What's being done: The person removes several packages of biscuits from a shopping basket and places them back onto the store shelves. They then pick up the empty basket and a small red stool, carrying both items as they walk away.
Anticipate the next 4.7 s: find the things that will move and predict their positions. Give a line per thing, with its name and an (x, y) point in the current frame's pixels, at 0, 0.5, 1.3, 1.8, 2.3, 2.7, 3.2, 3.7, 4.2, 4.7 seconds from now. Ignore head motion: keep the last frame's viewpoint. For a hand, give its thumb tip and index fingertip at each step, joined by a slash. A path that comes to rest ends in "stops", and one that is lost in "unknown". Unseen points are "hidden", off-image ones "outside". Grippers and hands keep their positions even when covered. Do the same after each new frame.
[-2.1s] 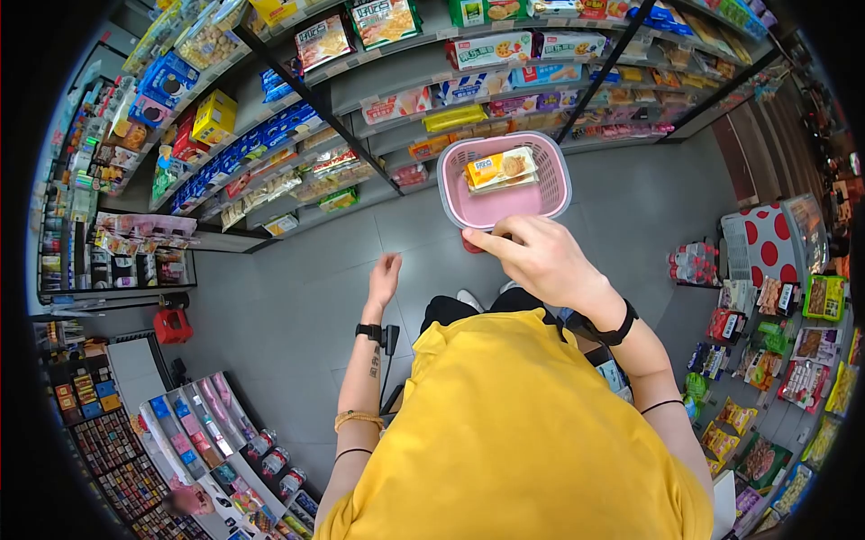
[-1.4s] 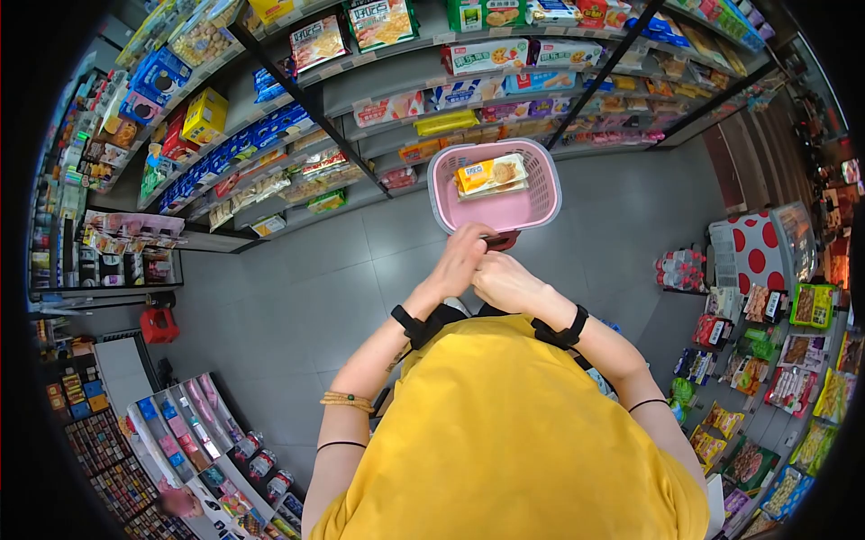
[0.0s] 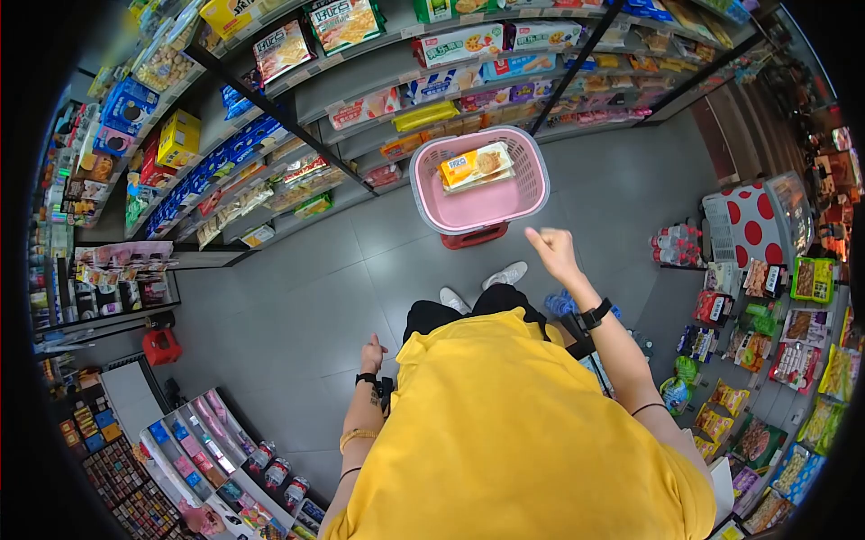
left hand: (375, 333)/(386, 352) (380, 308)/(382, 330) (407, 307)/(392, 297) (386, 315)/(384, 321) (389, 318)/(387, 323) (393, 322)/(395, 332) (407, 327)/(403, 325) (400, 329)/(401, 334) stops
right hand: (528, 233)/(549, 249) (565, 281)/(560, 304) (553, 333)/(551, 344) (565, 299)/(558, 312) (572, 295)/(564, 307) (572, 300)/(563, 306) (561, 313)/(565, 307) (558, 311)/(559, 310) (559, 311)/(560, 310) (561, 318)/(561, 319)

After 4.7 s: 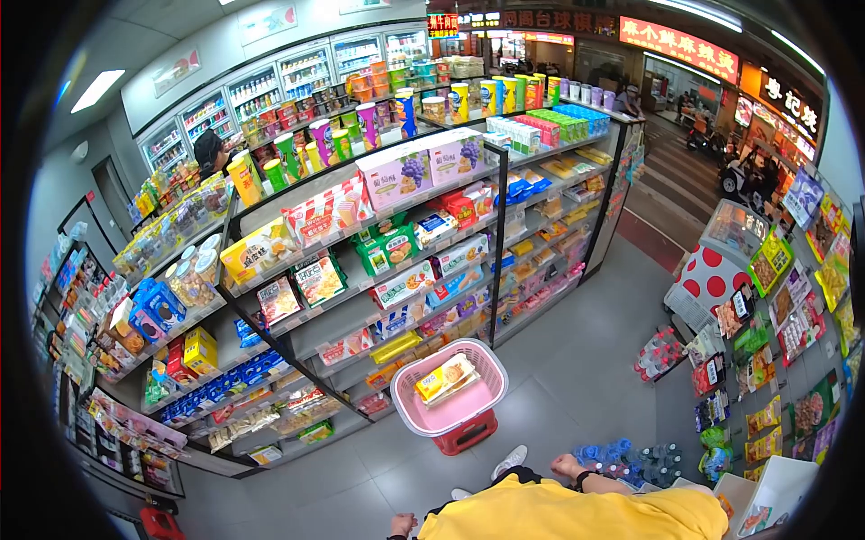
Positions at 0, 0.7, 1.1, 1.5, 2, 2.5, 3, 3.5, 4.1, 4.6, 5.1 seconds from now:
left hand: (410, 514)/(414, 521) (411, 518)/(413, 523) (407, 514)/(407, 521) (406, 487)/(404, 489) (404, 483)/(403, 485) (409, 484)/(410, 486) (408, 478)/(409, 481) (414, 484)/(414, 486) (416, 484)/(417, 486) (414, 477)/(413, 481) (415, 477)/(415, 480)
right hand: (552, 467)/(553, 469) (545, 464)/(545, 465) (555, 473)/(555, 475) (553, 457)/(553, 461) (534, 415)/(534, 417) (530, 408)/(529, 410) (538, 419)/(538, 421) (539, 416)/(540, 418) (538, 412)/(538, 414) stops

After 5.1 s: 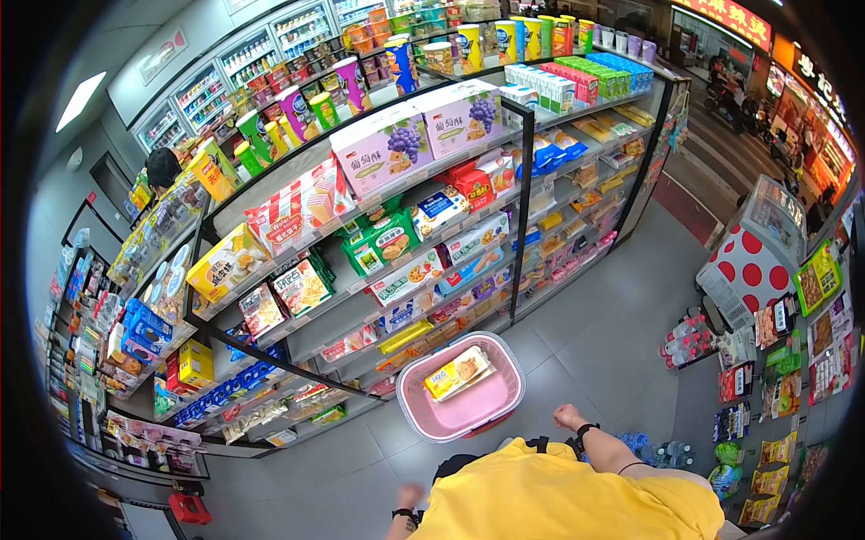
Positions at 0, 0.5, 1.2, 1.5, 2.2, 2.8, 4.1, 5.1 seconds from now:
stack of yellow-and-white biscuit packs: (458, 374) (458, 374) (458, 374) (458, 374) (458, 375) (459, 377) (442, 386) (425, 416)
left hand: (420, 485)/(421, 486) (425, 483)/(425, 487) (404, 490)/(405, 495) (401, 514)/(403, 516) (416, 532)/(419, 534) (419, 530)/(422, 532) (431, 523)/(434, 525) (399, 444)/(385, 419)
right hand: (554, 415)/(554, 416) (557, 413)/(557, 414) (548, 393)/(551, 392) (488, 381)/(491, 372) (466, 373)/(483, 355) (467, 370)/(475, 362) (450, 381)/(456, 371) (445, 403)/(441, 387)

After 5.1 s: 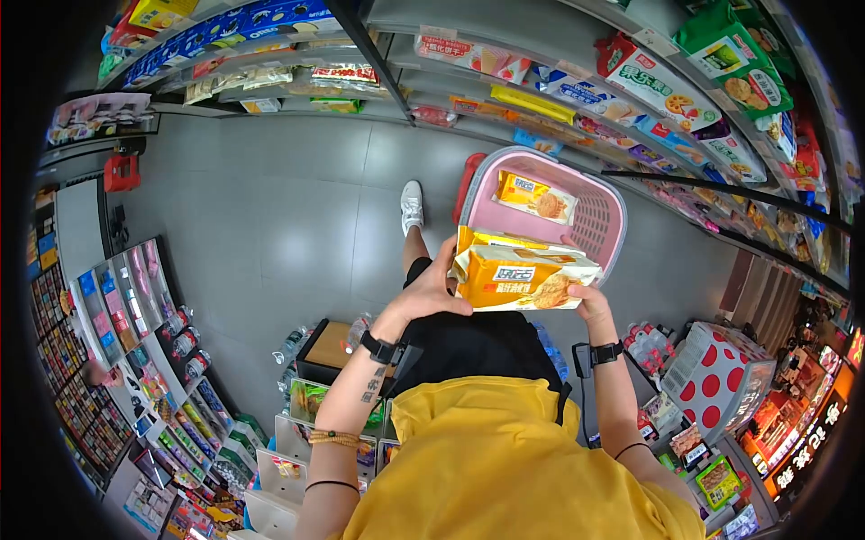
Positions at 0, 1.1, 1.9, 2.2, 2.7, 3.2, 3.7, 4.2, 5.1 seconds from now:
stack of yellow-and-white biscuit packs: (524, 274) (481, 264) (454, 34) (466, 18) (483, 4) outside stops
left hand: (476, 310)/(468, 234) (447, 270)/(432, 235) (382, 39)/(372, 22) (403, 15)/outside outside outside (446, 126)/(438, 99) (355, 341)/(350, 341) (402, 340)/(398, 339)
right hand: (570, 289)/(564, 242) (520, 285)/(522, 269) (534, 61)/(545, 38) (528, 31)/(541, 17) (536, 7)/outside (542, 6)/outside (543, 212)/(553, 195) (546, 208)/(560, 208) (543, 210)/(550, 208)

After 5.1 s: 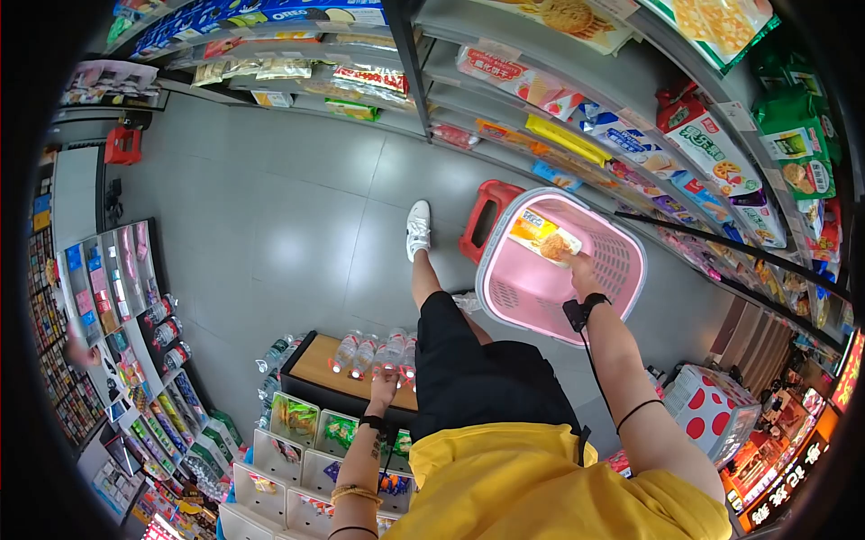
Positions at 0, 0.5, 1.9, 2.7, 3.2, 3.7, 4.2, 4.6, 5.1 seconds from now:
yellow-and-white biscuit pack: (545, 236) (544, 245) (554, 49) (541, 22) (545, 30) stops
left hand: (398, 373)/(394, 371) (394, 358)/(393, 358) (392, 358)/(392, 359) (385, 354)/(386, 358) (359, 347)/(359, 347) (375, 371)/(371, 366) (368, 355)/(363, 343) (342, 357)/(338, 354) (346, 344)/(344, 341)
right hand: (561, 253)/(567, 250) (565, 265)/(568, 259) (636, 103)/(631, 88) (600, 61)/(636, 44) (604, 199)/(629, 176) (568, 364)/(562, 372) (553, 413)/(544, 420) (548, 408)/(543, 409) (542, 409)/(539, 409)

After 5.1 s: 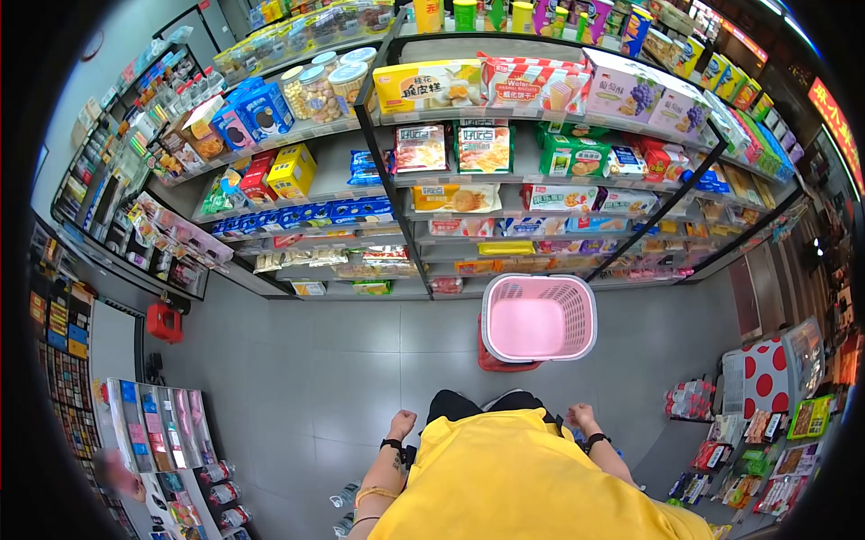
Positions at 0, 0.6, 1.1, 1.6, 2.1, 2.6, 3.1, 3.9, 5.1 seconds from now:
left hand: (415, 415)/(413, 417) (405, 425)/(402, 427) (403, 423)/(400, 425) (409, 418)/(407, 420) (407, 414)/(404, 417) (421, 398)/(420, 400) (434, 411)/(432, 415) (469, 404)/(466, 406) (447, 434)/(445, 434)
right hand: (571, 407)/(570, 410) (560, 411)/(559, 413) (557, 402)/(556, 403) (563, 415)/(562, 417) (564, 414)/(563, 416) (570, 436)/(569, 438) (577, 448)/(575, 451) (609, 374)/(607, 375) (573, 328)/(578, 326)

